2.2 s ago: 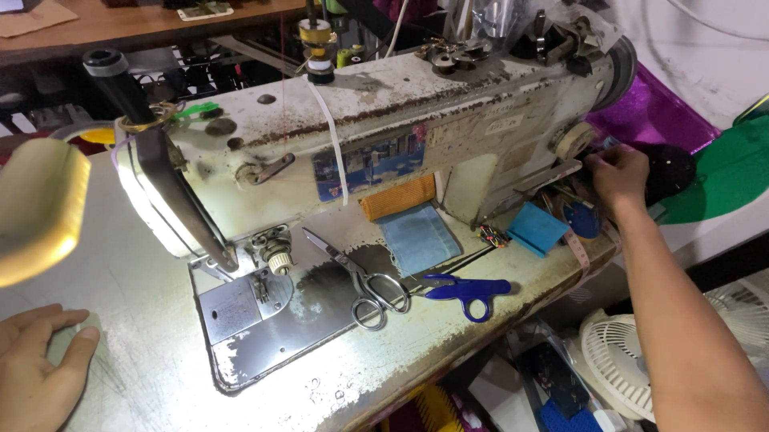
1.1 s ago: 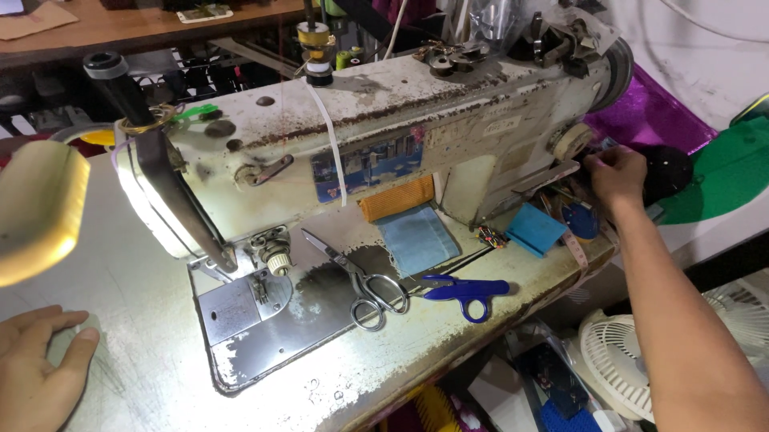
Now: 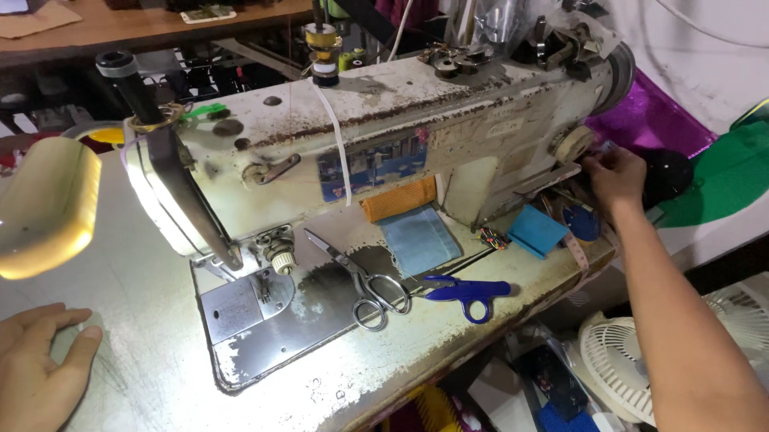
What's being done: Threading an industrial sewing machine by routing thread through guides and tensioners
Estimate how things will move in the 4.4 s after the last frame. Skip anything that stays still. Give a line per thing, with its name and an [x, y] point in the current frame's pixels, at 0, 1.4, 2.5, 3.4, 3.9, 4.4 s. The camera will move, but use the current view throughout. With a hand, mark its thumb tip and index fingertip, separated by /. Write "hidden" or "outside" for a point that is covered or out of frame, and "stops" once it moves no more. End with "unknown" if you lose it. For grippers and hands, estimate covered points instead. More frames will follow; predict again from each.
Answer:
blue thread snips: [471, 292] [471, 292] [471, 292] [471, 292] [471, 292] [447, 280]
right hand: [585, 159]/[593, 164] [584, 162]/[586, 165] [582, 166]/[573, 161] [591, 172]/[580, 164] [605, 157]/[610, 148] [435, 303]/[436, 267]

